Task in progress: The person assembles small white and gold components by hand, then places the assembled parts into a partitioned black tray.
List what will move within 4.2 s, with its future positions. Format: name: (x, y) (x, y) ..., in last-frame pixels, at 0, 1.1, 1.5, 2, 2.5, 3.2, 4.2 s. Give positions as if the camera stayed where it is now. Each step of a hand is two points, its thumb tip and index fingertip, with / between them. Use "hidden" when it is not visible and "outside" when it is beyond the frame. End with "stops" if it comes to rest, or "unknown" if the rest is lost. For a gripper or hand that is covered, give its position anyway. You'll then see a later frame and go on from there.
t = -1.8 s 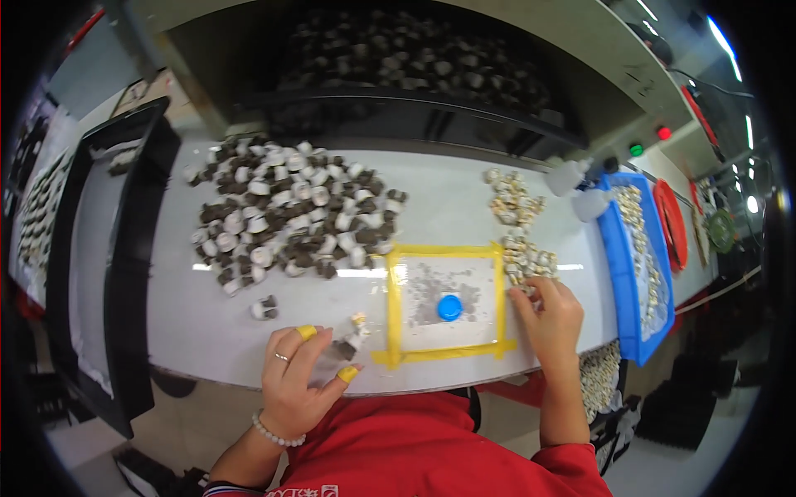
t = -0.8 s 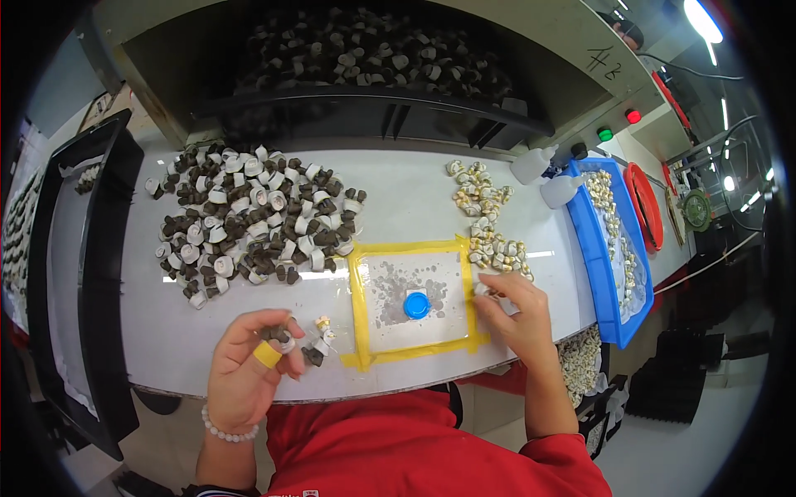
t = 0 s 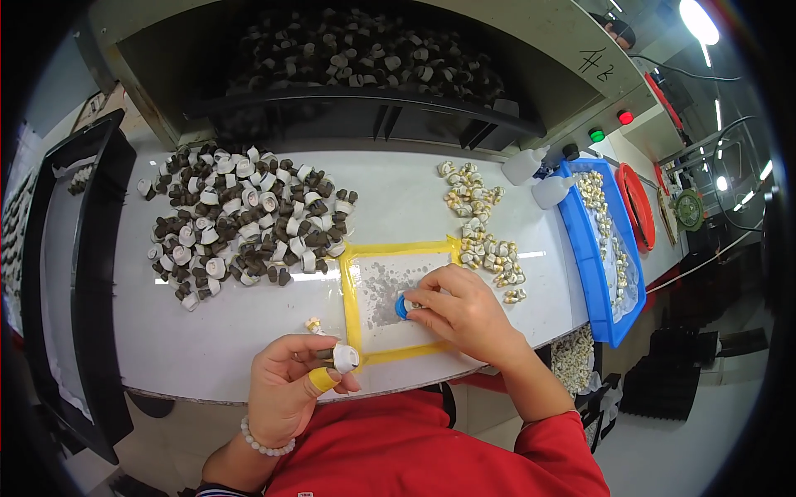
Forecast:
white and dark figurine base: (341, 358) (378, 360) (368, 364) (299, 342) (288, 342) stops
white and gold figurine top: (410, 304) (401, 356) (390, 359) (305, 320) (289, 322) stops
white and gold figurine top: hidden hidden hidden (507, 297) (467, 298) (451, 322) (414, 305)
left hand: (333, 380)/(329, 341) (368, 377)/(367, 352) (347, 375)/(347, 353) (297, 365)/(288, 337) (310, 356)/(289, 330) (264, 309)/(270, 279) (331, 359)/(329, 330)
right hand: (418, 317)/(414, 297) (403, 370)/(395, 343) (412, 358)/(406, 339) (510, 300)/(520, 287) (481, 306)/(477, 289) (459, 332)/(457, 319) (424, 315)/(415, 297)

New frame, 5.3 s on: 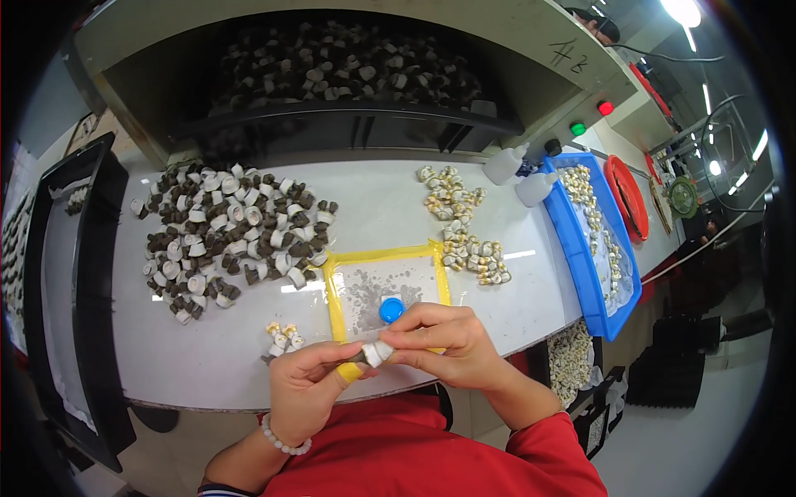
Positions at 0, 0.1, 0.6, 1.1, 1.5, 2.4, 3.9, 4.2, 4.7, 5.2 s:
white and dark figurine base: (367, 355) (363, 358) (252, 344) (259, 349) stops
white and gold figurine top: (384, 348) (380, 351) (259, 330) stops
white and dark figurine base: hidden hidden hidden hidden hidden (301, 351) (307, 347) (245, 329) stops
white and gold figurine top: hidden hidden (485, 265) (437, 307) (433, 306) (396, 309) (327, 335) (259, 314) (247, 313) (246, 313)
white and gold figurine top: hidden hidden hidden hidden hidden hidden hidden (461, 258) (452, 272) (441, 288)
left hand: (356, 370)/(362, 346) (350, 373)/(356, 349) (249, 361)/(244, 344) (252, 365)/(245, 337) (231, 313)/(230, 289) (303, 370)/(293, 335) (309, 362)/(301, 335) (252, 347)/(238, 324) (248, 358)/(242, 335) (235, 302)/(230, 279)
right hand: (395, 359)/(381, 337) (391, 362)/(375, 340) (479, 271)/(481, 259) (444, 317)/(442, 299) (439, 316)/(432, 292) (411, 316)/(396, 302) (430, 305)/(425, 286) (468, 268)/(468, 253) (464, 279)/(458, 260) (450, 296)/(451, 279)

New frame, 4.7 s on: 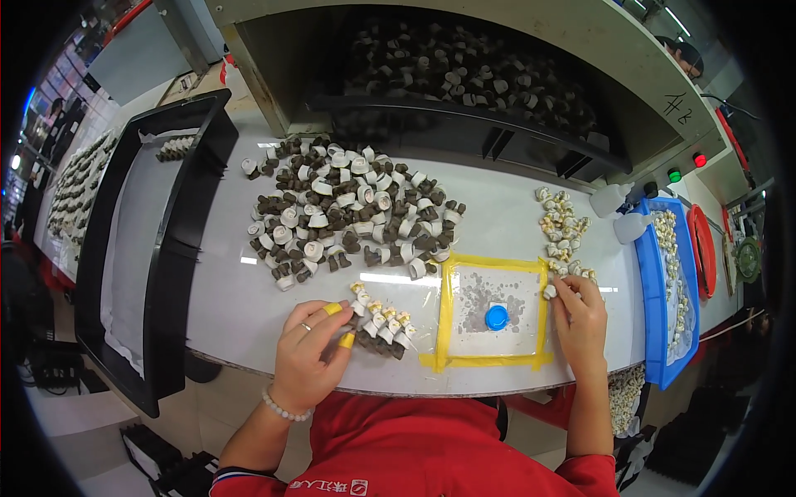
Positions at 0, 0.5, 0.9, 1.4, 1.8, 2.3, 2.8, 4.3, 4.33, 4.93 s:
white and dark figurine base: hidden hidden (340, 280) (346, 286) (458, 343) (472, 347) (466, 351) (340, 304) stops
white and gold figurine top: (550, 292) (540, 305) (532, 308) (504, 315) (515, 324) (496, 342) (476, 348) (351, 287) stops
white and dark figurine base: hidden hidden hidden hidden hidden hidden hidden (304, 253) (307, 251) (357, 319)
white and gold figurine top: hidden hidden hidden hidden hidden hidden hidden (523, 313) (520, 316) (500, 315)
left hand: (342, 336)/(346, 313) (344, 280)/(345, 257) (328, 299)/(338, 275) (339, 302)/(340, 274) (445, 365)/(447, 328) (455, 363)/(464, 332) (445, 368)/(456, 339) (304, 265)/(294, 247) (302, 265)/(293, 247) (362, 331)/(362, 304)
right hand: (558, 301)/(558, 282) (544, 315)/(549, 299) (529, 319)/(533, 301) (509, 328)/(505, 315) (511, 338)/(510, 314) (495, 359)/(491, 332) (480, 362)/(474, 336) (533, 322)/(531, 304) (527, 323)/(525, 305) (512, 326)/(501, 311)

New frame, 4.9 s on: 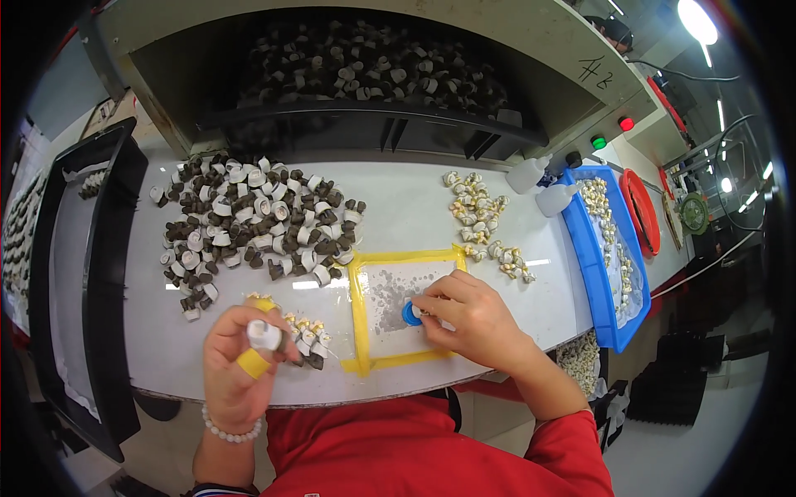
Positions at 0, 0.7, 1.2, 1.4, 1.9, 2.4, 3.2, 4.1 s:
white and dark figurine base: (262, 335) (387, 348) (380, 354) (298, 354) (238, 316) (241, 311) (240, 309) (248, 309)
white and gold figurine top: (419, 309) (416, 341) (395, 349) (318, 342) (244, 296) (244, 290) (245, 294) (252, 294)
left hand: (269, 347)/(265, 320) (376, 361)/(379, 335) (369, 369)/(373, 340) (290, 369)/(280, 337) (241, 342)/(231, 311) (250, 336)/(239, 305) (260, 350)/(248, 313) (307, 374)/(269, 319)
right hand: (435, 318)/(419, 305) (425, 352)/(411, 327) (407, 364)/(390, 341) (392, 357)/(373, 331) (342, 377)/(316, 336) (318, 341)/(285, 318) (341, 367)/(316, 339) (331, 364)/(325, 345)

